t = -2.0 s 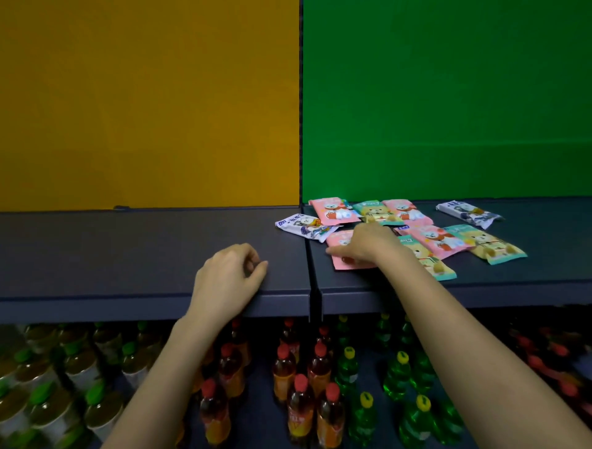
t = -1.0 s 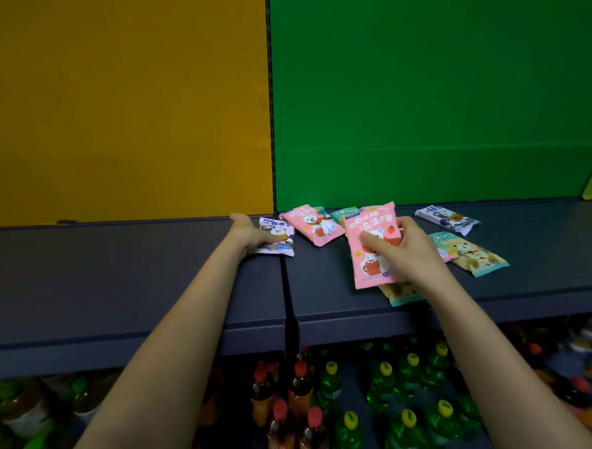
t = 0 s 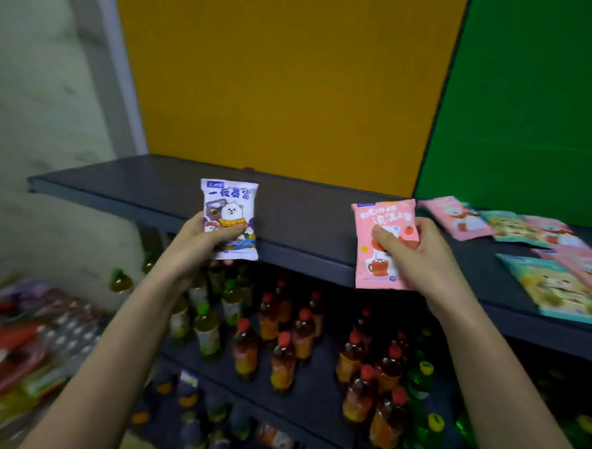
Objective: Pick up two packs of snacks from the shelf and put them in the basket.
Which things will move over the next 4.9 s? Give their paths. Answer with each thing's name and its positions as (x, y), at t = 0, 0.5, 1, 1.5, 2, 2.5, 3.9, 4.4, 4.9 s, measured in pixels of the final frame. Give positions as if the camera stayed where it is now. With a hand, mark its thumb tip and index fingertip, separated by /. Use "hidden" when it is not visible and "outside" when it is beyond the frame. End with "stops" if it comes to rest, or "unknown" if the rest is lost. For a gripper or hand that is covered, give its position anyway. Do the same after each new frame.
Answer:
pink snack pack: (386, 244) (40, 344) outside outside outside stops
white and purple snack pack: (229, 219) outside outside outside outside outside stops
left hand: (246, 227)/(246, 221) outside outside outside outside outside (68, 371)/(61, 374) (338, 375)/(331, 370) (425, 247)/(408, 245)
right hand: (371, 225)/(386, 224) outside/(28, 321) outside outside outside outside outside outside (579, 286)/(570, 276)

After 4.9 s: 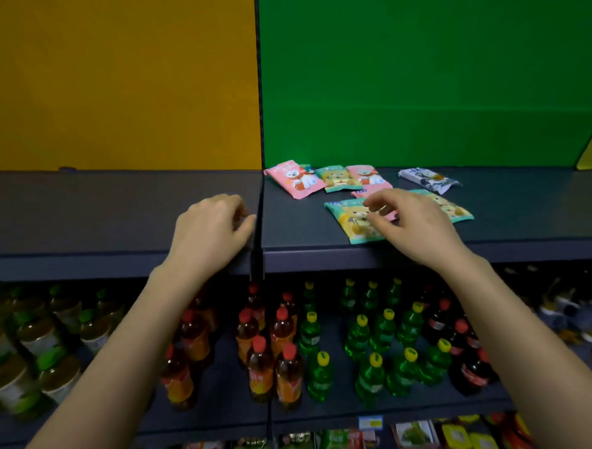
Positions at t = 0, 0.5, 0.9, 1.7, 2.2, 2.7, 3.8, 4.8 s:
pink snack pack: (295, 179) (300, 179) (294, 176) (179, 193) hidden hidden outside outside
green bear snack pack: (338, 178) (335, 176) (332, 177) (339, 165) (9, 409) hidden outside outside
left hand: (254, 213)/(242, 214) (304, 171)/(270, 184) (315, 177)/(287, 179) (210, 203)/(177, 180) unknown
right hand: (367, 213)/(363, 207) (334, 168)/(345, 164) (319, 179)/(343, 167) (330, 158)/(337, 152) outside/(2, 371) unknown

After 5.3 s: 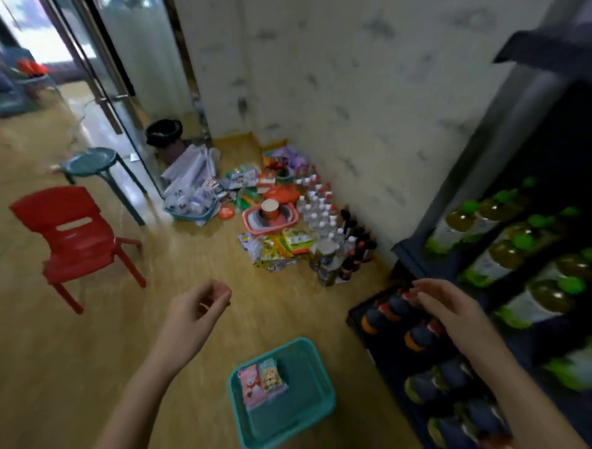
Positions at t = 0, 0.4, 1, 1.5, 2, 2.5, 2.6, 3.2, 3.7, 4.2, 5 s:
left hand: (230, 294)/(232, 301) (392, 296)/(379, 303) unknown
right hand: (419, 294)/(412, 288) outside unknown

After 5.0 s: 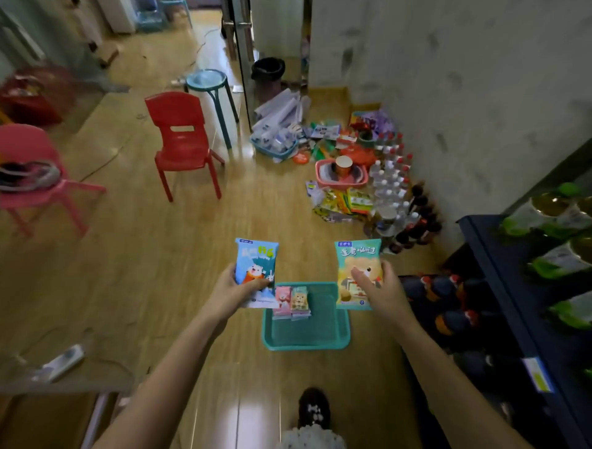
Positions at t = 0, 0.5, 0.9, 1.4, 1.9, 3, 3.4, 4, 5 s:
light blue snack pack: (256, 273) (274, 285) (280, 295) stops
green bear snack pack: (358, 274) (314, 285) (300, 296) stops
left hand: (268, 280)/(261, 268) (273, 286)/(276, 282) (279, 296)/(279, 298) (279, 294)/(274, 296) (295, 227)/(294, 228) unknown
right hand: (353, 270)/(360, 264) (316, 283)/(315, 281) (302, 294)/(302, 292) (298, 295)/(305, 296) (375, 248)/(373, 244) unknown

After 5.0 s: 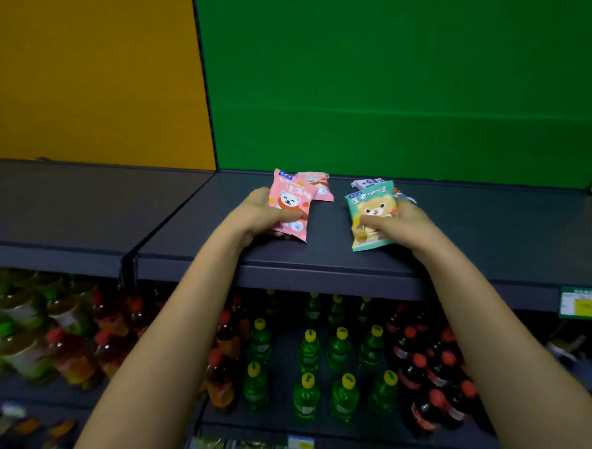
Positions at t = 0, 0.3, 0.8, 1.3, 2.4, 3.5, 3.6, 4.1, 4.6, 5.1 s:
pink snack pack: (291, 205) (159, 238) hidden hidden outside outside stops
green bear snack pack: (373, 216) (283, 211) outside outside outside outside stops
left hand: (303, 217)/(288, 206) (176, 249)/(161, 235) unknown
right hand: (357, 219)/(365, 215) (267, 212)/(274, 201) outside outside outside outside outside outside outside outside

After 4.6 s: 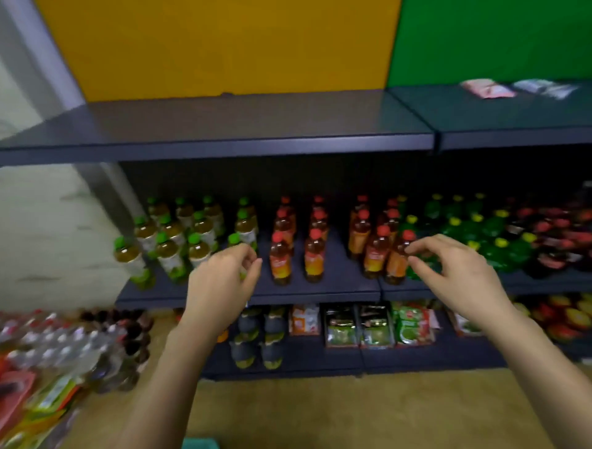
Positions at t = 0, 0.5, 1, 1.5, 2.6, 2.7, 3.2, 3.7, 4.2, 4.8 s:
pink snack pack: (487, 88) (487, 88) (487, 88) (491, 87) (456, 93) (454, 117) outside outside outside outside
white and purple snack pack: (545, 88) (545, 88) (545, 88) (546, 86) (510, 92) (494, 100) (369, 298) (229, 417) outside outside
left hand: (260, 255)/(255, 258) (491, 203)/(481, 203) (551, 120)/(535, 124) (513, 76)/(488, 77) (500, 87)/(480, 79) (498, 109)/(473, 100) outside outside outside outside
right hand: (409, 257)/(405, 251) outside outside (590, 74)/(583, 74) (556, 75)/(554, 72) (548, 81)/(547, 77) (406, 294)/(408, 284) (238, 432)/(233, 422) outside outside

